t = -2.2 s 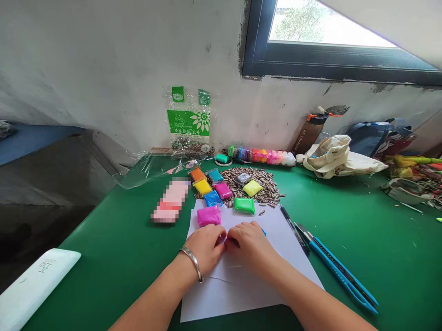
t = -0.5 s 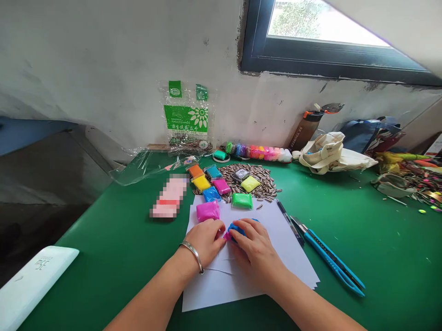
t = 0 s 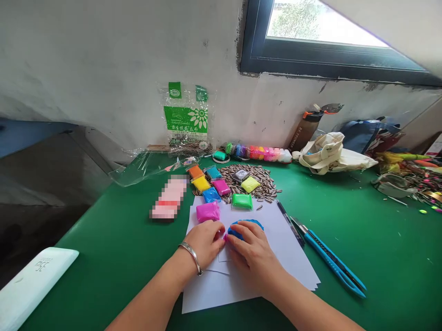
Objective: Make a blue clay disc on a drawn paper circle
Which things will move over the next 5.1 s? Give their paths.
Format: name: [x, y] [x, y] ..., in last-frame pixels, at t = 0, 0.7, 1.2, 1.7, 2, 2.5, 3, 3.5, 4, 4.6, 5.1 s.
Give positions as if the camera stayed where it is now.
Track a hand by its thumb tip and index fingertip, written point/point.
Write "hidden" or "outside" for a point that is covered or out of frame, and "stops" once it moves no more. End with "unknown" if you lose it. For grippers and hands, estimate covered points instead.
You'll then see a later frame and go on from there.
left hand: [222, 239]/[224, 235] [223, 236]/[224, 235] [226, 231]/[224, 231] [225, 229]/[223, 231] [225, 229]/[223, 230] [224, 230]/[223, 231] [222, 237]/[228, 241] [222, 247]/[224, 252] [217, 237]/[224, 241] [218, 240]/[226, 236] [221, 243]/[228, 234]

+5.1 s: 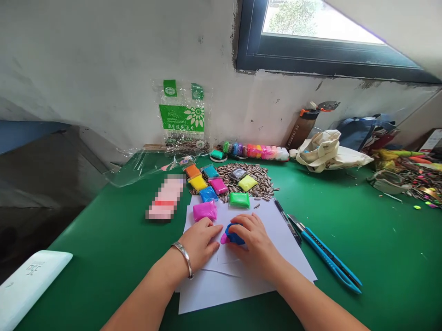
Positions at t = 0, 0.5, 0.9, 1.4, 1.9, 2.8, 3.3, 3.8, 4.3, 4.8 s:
left hand: [218, 243]/[225, 233] [218, 242]/[225, 231] [218, 242]/[225, 231] [218, 242]/[225, 232] [214, 228]/[221, 221] [216, 232]/[223, 227] [215, 229]/[223, 223] stops
right hand: [232, 241]/[227, 234] [232, 236]/[227, 236] [235, 241]/[225, 244] [240, 241]/[229, 240] [239, 238]/[228, 235] [228, 253]/[221, 237] [228, 254]/[220, 239] [227, 256]/[218, 235] [224, 257]/[218, 235] [229, 256]/[222, 238]

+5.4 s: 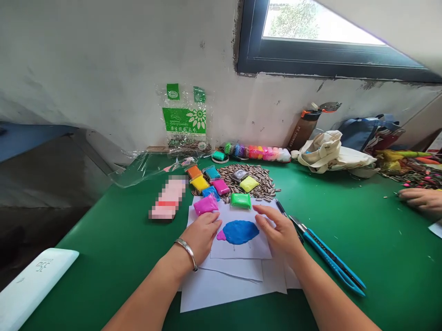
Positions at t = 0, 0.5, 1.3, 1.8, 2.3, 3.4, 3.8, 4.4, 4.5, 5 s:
left hand: [217, 229]/[225, 223] [223, 234]/[224, 220] [222, 236]/[224, 220] [222, 235]/[225, 221] [230, 251]/[237, 235] [227, 245]/[228, 224] stops
right hand: [255, 219]/[249, 209] [247, 229]/[243, 218] [243, 233]/[243, 209] [254, 215]/[252, 205] [251, 221]/[243, 214] [239, 232]/[235, 219] [239, 233]/[235, 217] [233, 250]/[229, 242] [234, 251]/[229, 242] [236, 254]/[231, 245]

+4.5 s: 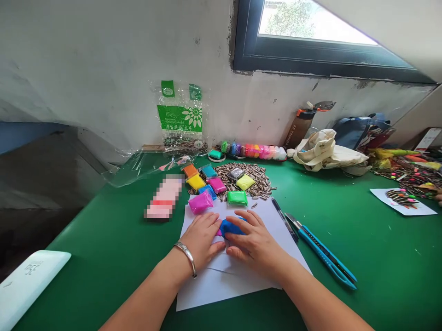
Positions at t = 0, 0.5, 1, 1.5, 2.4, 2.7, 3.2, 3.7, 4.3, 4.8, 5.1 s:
sunflower seed: [254, 205] [254, 205] [254, 204] [259, 215] [253, 230] [254, 225] [250, 234] [249, 235] [246, 236] [248, 234] [250, 230]
right hand: [230, 249]/[226, 240] [232, 252]/[227, 243] [261, 206]/[254, 208] [265, 216]/[262, 222] [259, 230]/[260, 238] [259, 226]/[261, 235] [255, 234]/[250, 239] [256, 235]/[255, 241] [253, 236]/[249, 241] [254, 233]/[251, 237] [255, 228]/[253, 233]

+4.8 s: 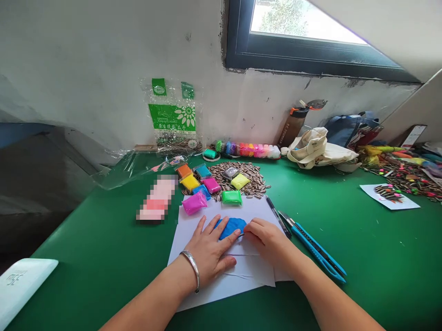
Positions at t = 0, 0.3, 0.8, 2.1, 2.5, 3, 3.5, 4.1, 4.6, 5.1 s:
sunflower seed: [242, 234] [243, 229] [244, 226] [239, 215] hidden hidden hidden hidden hidden hidden
left hand: [233, 260]/[241, 233] [234, 260]/[241, 235] [229, 252]/[235, 227] [223, 244]/[224, 221] [221, 245]/[222, 219] [221, 245]/[218, 217] stops
right hand: [248, 232]/[245, 237] [249, 228]/[247, 233] [249, 226]/[246, 229] [248, 224]/[237, 223] [241, 224]/[230, 218] [234, 226]/[224, 219] [225, 229]/[216, 225] [224, 230]/[216, 225] [223, 231]/[215, 220] [221, 234]/[216, 228]

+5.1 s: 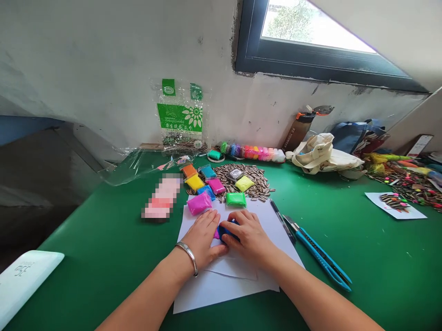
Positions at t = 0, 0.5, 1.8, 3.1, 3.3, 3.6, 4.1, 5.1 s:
right hand: [226, 235]/[221, 229] [229, 235]/[221, 225] [236, 230]/[228, 219] [241, 227]/[233, 220] [242, 227]/[233, 223] [241, 228]/[233, 223] [231, 251]/[221, 242] [229, 236]/[231, 220]

